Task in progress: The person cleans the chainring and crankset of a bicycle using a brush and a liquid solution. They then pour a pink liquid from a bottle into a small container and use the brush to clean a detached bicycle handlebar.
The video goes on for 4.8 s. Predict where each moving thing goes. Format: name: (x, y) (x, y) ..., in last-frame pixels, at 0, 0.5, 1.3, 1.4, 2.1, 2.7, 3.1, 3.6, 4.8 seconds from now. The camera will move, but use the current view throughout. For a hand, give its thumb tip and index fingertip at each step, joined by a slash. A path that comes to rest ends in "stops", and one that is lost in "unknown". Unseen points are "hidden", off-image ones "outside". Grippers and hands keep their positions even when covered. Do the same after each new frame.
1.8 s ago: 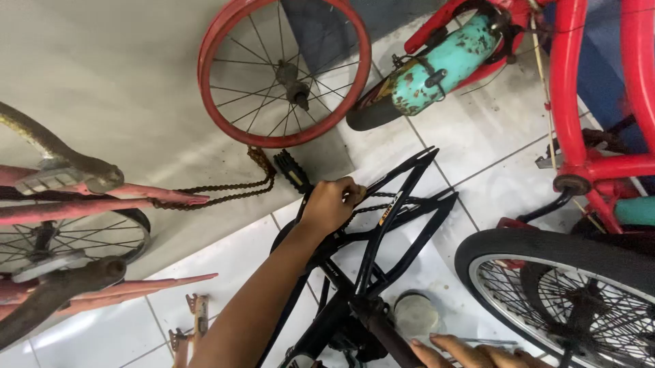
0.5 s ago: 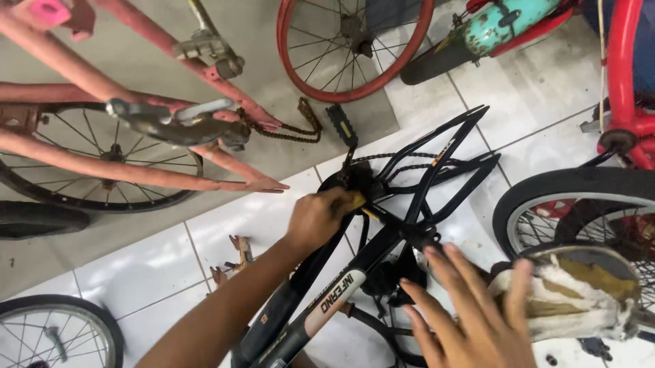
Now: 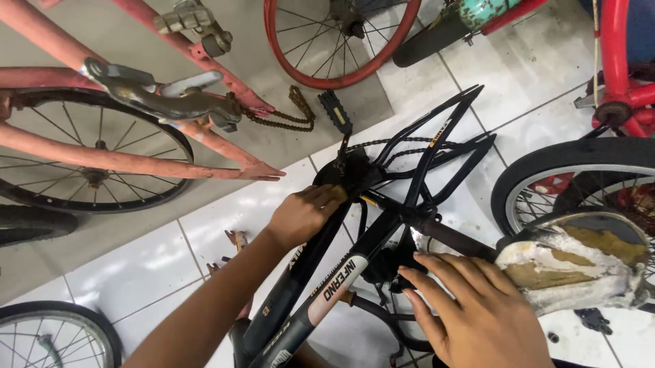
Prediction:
small yellow sponge: (337, 193) (345, 190) (357, 185) (346, 191) (325, 214) (347, 256) (389, 352) (476, 288) hidden
left hand: (329, 210)/(341, 194) (342, 222)/(337, 217) (352, 202)/(355, 195) (340, 208)/(341, 204) (318, 217)/(325, 214) (341, 253)/(345, 252) (381, 357)/(377, 336) (406, 338)/(395, 328) (387, 349)/(382, 331)
right hand: (409, 294)/(403, 271) (409, 298)/(403, 269) (409, 294)/(405, 274) (409, 295)/(405, 273) (381, 325)/(378, 290) (393, 329)/(366, 265) (396, 366)/(380, 311) (482, 296)/(483, 292) (405, 304)/(403, 283)

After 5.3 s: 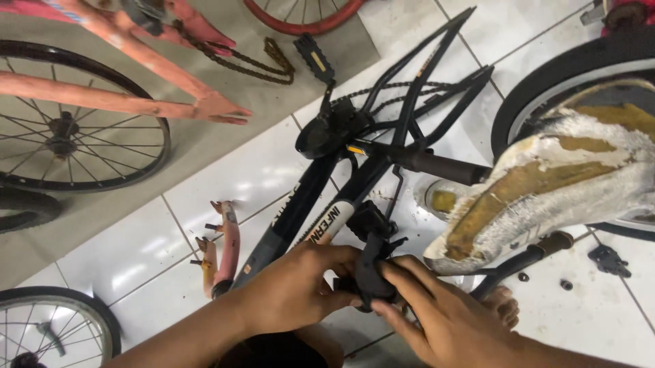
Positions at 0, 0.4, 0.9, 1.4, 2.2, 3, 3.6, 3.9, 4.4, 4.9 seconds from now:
black cloth: (374, 271) (329, 237) (337, 180) (330, 193) (210, 265) (305, 167) (305, 164) (248, 235) (186, 299) (217, 239)
left hand: (361, 304)/(369, 276) (307, 251)/(316, 255) (178, 323)/(250, 279) (172, 303)/(237, 274) (162, 309)/(202, 259) (165, 295)/(224, 270) (170, 287)/(228, 269) (170, 299)/(225, 272) (119, 333)/(139, 263) (134, 311)/(162, 259)
right hand: (381, 310)/(377, 266) (352, 236)/(316, 218) (338, 188)/(332, 172) (327, 194)/(329, 191) (212, 286)/(208, 272) (323, 176)/(302, 174) (313, 164)/(310, 166) (258, 241)/(257, 248) (197, 311)/(198, 308) (223, 239)/(220, 234)

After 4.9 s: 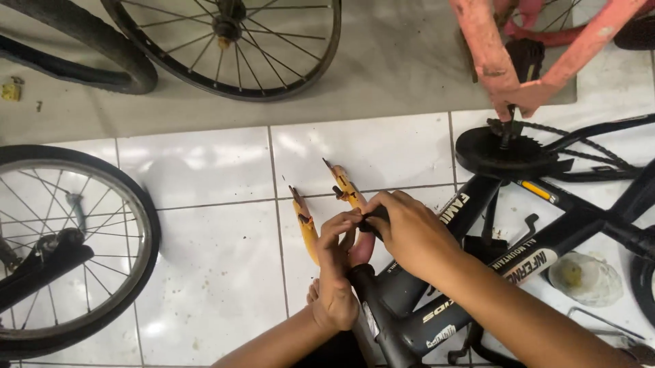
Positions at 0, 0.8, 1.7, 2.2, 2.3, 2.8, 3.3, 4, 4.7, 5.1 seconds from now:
black cloth: (374, 220) (381, 214) (377, 205) (361, 245) (362, 252) (414, 269) (442, 243) (544, 195) (570, 199) (616, 213)
left hand: (337, 283)/(350, 227) (366, 239)/(368, 223) (351, 237)/(364, 226) (348, 245)/(360, 228) (348, 245)/(360, 231) (355, 246)/(377, 243) (384, 237)/(389, 239) (490, 204)/(504, 179) (550, 191)/(596, 183) (595, 209)/outside
right hand: (373, 220)/(369, 212) (356, 176)/(356, 181) (354, 177)/(349, 185) (360, 247)/(353, 248) (360, 254)/(354, 251) (406, 305)/(386, 294) (457, 265)/(424, 250) (599, 238)/(578, 220) (609, 257)/(593, 242) (580, 249)/(601, 256)

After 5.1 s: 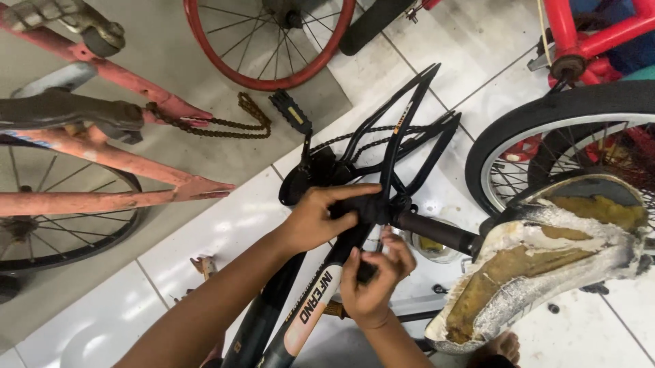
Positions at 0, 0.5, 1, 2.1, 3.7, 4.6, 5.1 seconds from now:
black cloth: (363, 213) (337, 262) (333, 256) (340, 236) (419, 98) (442, 65) (364, 126)
left hand: (352, 215)/(377, 187) (338, 269)/(363, 232) (295, 255)/(300, 234) (288, 292)/(291, 269) (432, 105)/(433, 84) (443, 64)/(439, 52) (362, 133)/(362, 114)
right hand: (361, 253)/(367, 255) (349, 260)/(349, 226) (325, 255)/(320, 244) (350, 258)/(323, 230) (401, 197)/(398, 195) unknown

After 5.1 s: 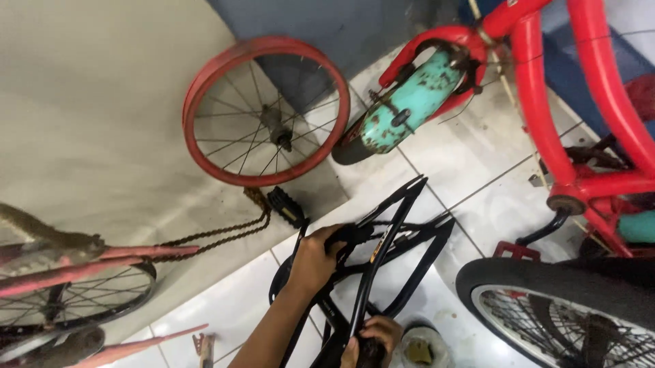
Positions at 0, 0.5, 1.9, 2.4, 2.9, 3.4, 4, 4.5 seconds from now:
black bicycle frame with worn saddle: (338, 317) (338, 317) (338, 317) (326, 338) (310, 342) (280, 326) (253, 318) (248, 314)
black cloth: (346, 237) (339, 253) outside outside outside outside (247, 356) (245, 345)
left hand: (343, 245)/(344, 224) (331, 259)/(337, 243) outside outside outside outside outside outside
right hand: (354, 335)/(362, 332) (354, 339)/(363, 336) outside outside outside outside/(261, 358) outside/(234, 337) (207, 367)/(225, 332)

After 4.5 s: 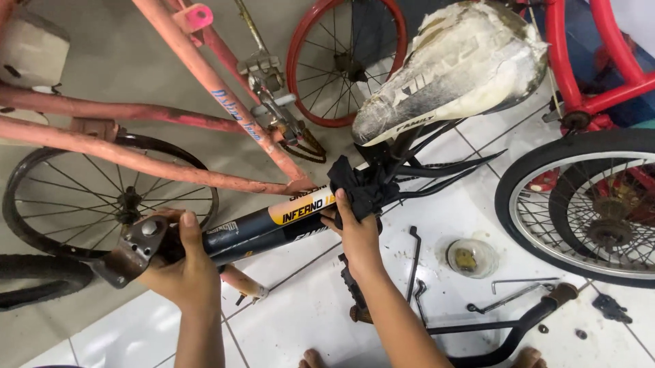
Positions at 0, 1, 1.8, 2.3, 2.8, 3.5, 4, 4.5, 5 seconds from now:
small yellow sponge: (465, 259) (465, 259) (465, 259) (466, 274) (434, 297) (395, 312) (373, 334) (341, 341) (339, 326)
black cloth: (363, 186) (422, 260) (492, 285) (501, 291) (466, 305) (427, 319) (405, 344) (366, 353) (361, 339)
small clear plastic container: (470, 258) (470, 258) (470, 258) (467, 273) (434, 296) (400, 312) (377, 333) (344, 341) (341, 327)
left hand: (182, 217)/(173, 221) (425, 284)/(424, 257) (466, 258)/(447, 242) (448, 281)/(440, 265) (427, 315)/(412, 292) (372, 363)/(366, 349) outside outside outside
right hand: (341, 193)/(335, 190) (418, 297)/(408, 275) (489, 298)/(496, 283) (496, 281)/(495, 263) (463, 302)/(452, 279) (428, 313)/(418, 289) (402, 339)/(388, 308) (362, 345)/(355, 315) (358, 330)/(351, 304)

